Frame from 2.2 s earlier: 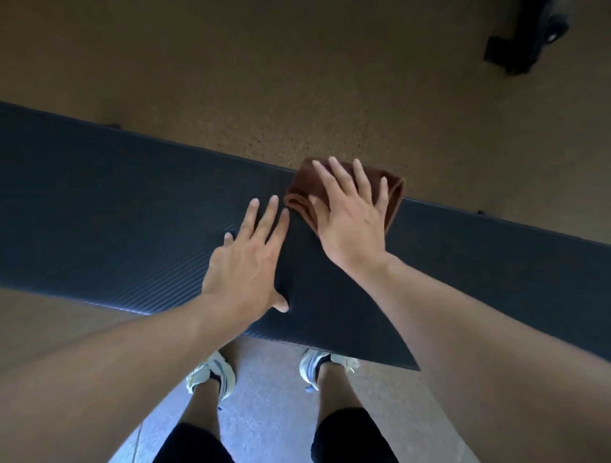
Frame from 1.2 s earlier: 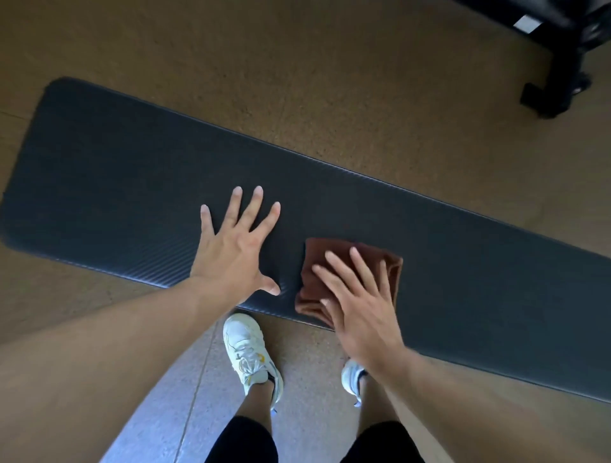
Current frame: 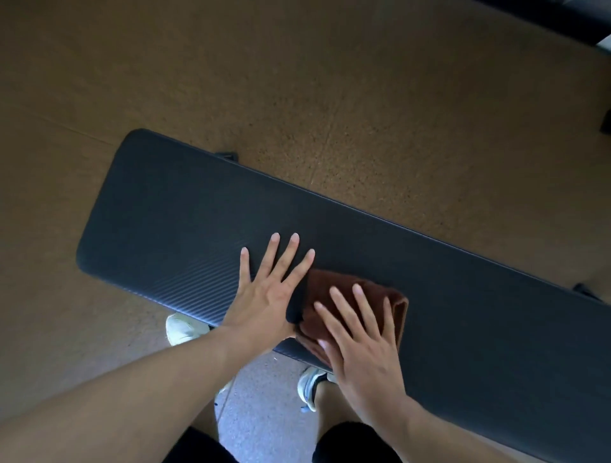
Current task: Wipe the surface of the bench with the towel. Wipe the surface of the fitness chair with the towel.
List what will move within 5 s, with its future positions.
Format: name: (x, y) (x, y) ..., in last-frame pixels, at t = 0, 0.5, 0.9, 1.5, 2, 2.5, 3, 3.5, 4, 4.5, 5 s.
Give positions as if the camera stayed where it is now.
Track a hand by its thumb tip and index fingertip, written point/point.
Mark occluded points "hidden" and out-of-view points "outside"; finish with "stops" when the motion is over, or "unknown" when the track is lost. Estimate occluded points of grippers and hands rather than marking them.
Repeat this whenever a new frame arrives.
brown towel: (353, 315) (311, 218) (261, 244) (184, 215) (124, 164) (87, 377) outside hidden hidden hidden outside
left hand: (305, 325)/(309, 247) (205, 268)/(196, 213) (173, 278)/(172, 231) (107, 281)/(97, 238) (53, 263)/(29, 233) outside/(14, 339) outside unknown
right hand: (325, 337)/(321, 303) (280, 223)/(291, 193) (243, 262)/(235, 233) (169, 230)/(164, 204) (87, 195)/(107, 159) (64, 366)/(77, 348) outside outside unknown

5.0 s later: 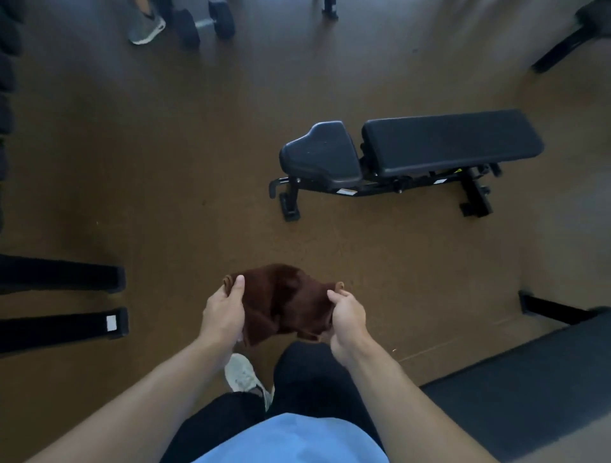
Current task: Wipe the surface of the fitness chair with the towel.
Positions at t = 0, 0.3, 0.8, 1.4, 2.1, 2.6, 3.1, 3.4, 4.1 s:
brown towel: (284, 302) (313, 224) (350, 128) (325, 156) (324, 146) (314, 139) (331, 161) (333, 129) (332, 127)
left hand: (238, 275)/(242, 276) (260, 186)/(261, 198) (319, 123)/(326, 128) (299, 153)/(299, 151) (311, 150)/(308, 157) (276, 149)/(276, 150) (288, 149)/(275, 145) (305, 153)/(278, 144) (313, 164)/(275, 149)
right hand: (327, 297)/(324, 290) (372, 227)/(370, 222) (379, 118)/(374, 110) (329, 150)/(344, 146) (325, 134)/(330, 129) (295, 140)/(305, 129) (319, 167)/(326, 156) (321, 127)/(331, 119) (320, 125)/(325, 121)

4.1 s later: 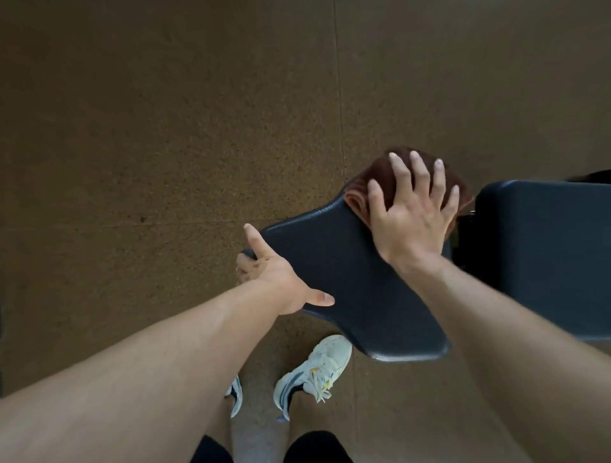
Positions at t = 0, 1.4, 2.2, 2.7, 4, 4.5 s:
brown towel: (406, 193) (418, 209) (385, 317) (281, 255) (595, 347) (546, 225)
left hand: (329, 297)/(242, 222) (321, 297)/(236, 225) (299, 328)/(239, 235) (204, 377)/(158, 322) (476, 265)/(467, 206) (473, 269)/(457, 221)
right hand: (374, 184)/(392, 161) (390, 217)/(414, 182) (339, 325)/(362, 280) (254, 291)/(230, 261) (537, 341)/(569, 299) (495, 238)/(507, 192)

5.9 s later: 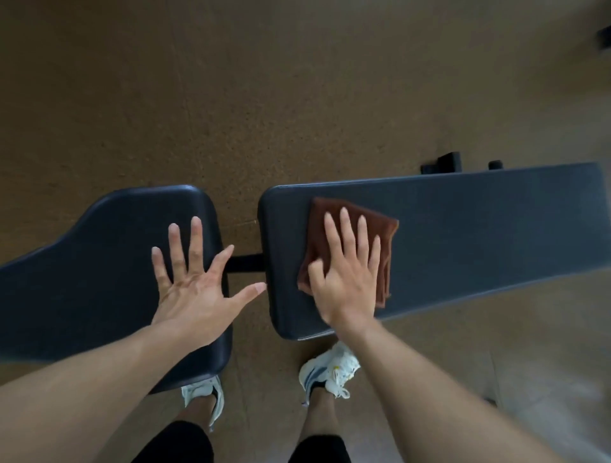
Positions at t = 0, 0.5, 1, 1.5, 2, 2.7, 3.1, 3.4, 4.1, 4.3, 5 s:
brown towel: (348, 252) (374, 203) (408, 249) (425, 283) (312, 202) (464, 288) (461, 198) (483, 279) (489, 276) (491, 231) (479, 240)
left hand: (260, 279)/(229, 241) (301, 205)/(249, 227) (326, 211)/(248, 222) (329, 209)/(250, 222) (272, 271)/(259, 275) (405, 326)/(386, 255) (428, 321)/(399, 249) (446, 319)/(410, 241) (479, 304)/(431, 221) (473, 302)/(432, 219) (437, 397)/(394, 353)
right hand: (318, 260)/(330, 216) (341, 192)/(348, 159) (377, 260)/(376, 219) (408, 309)/(393, 268) (268, 208)/(262, 178) (440, 290)/(452, 264) (430, 193)/(437, 162) (456, 294)/(457, 260) (477, 311)/(471, 277) (469, 249)/(460, 217) (458, 256)/(451, 220)

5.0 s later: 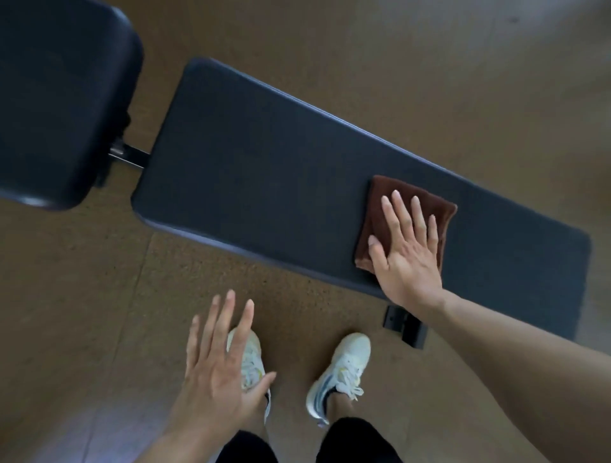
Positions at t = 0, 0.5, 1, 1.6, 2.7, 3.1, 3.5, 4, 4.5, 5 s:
brown towel: (404, 229) (311, 222) (515, 219) (522, 236) (493, 209) (514, 303) (526, 226) (523, 227) (513, 288) (380, 253)
left hand: (275, 379)/(247, 298) (252, 272)/(263, 206) (495, 257)/(494, 237) (472, 282)/(468, 244) (475, 281)/(472, 246) (477, 277)/(475, 244) (478, 280)/(472, 245) (480, 281)/(472, 246) (485, 325)/(475, 278) (359, 313)/(359, 272)
right hand: (374, 236)/(386, 197) (282, 250)/(277, 206) (487, 213)/(502, 186) (498, 237)/(507, 202) (477, 192)/(474, 169) (486, 310)/(494, 274) (509, 220)/(517, 195) (500, 220)/(508, 192) (488, 292)/(498, 256) (360, 261)/(359, 221)

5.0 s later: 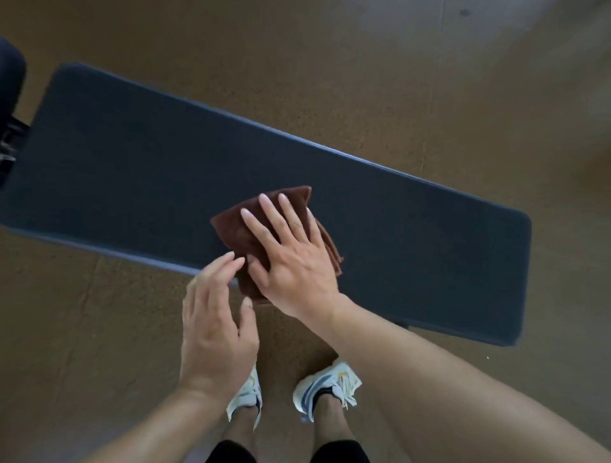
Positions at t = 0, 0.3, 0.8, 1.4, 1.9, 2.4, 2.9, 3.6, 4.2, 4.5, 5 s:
brown towel: (277, 243) (460, 299) (489, 277) (545, 262) outside (525, 278) (498, 274) (443, 247) (314, 205) (473, 256) (505, 311)
left hand: (245, 307)/(238, 262) (344, 311)/(345, 260) (429, 327)/(437, 283) (510, 291)/(508, 262) (510, 293)/(504, 260) (478, 299)/(479, 216) (474, 308)/(473, 215) (354, 230)/(354, 180) (287, 196)/(293, 152) (430, 240)/(445, 203) (444, 299)/(451, 268)
right hand: (253, 252)/(251, 210) (445, 295)/(470, 269) (479, 261)/(507, 242) (567, 238)/(544, 249) outside (533, 274)/(545, 251) (469, 266)/(487, 236) (424, 226)/(451, 209) (302, 184)/(307, 151) (475, 222)/(487, 198) (493, 314)/(512, 300)

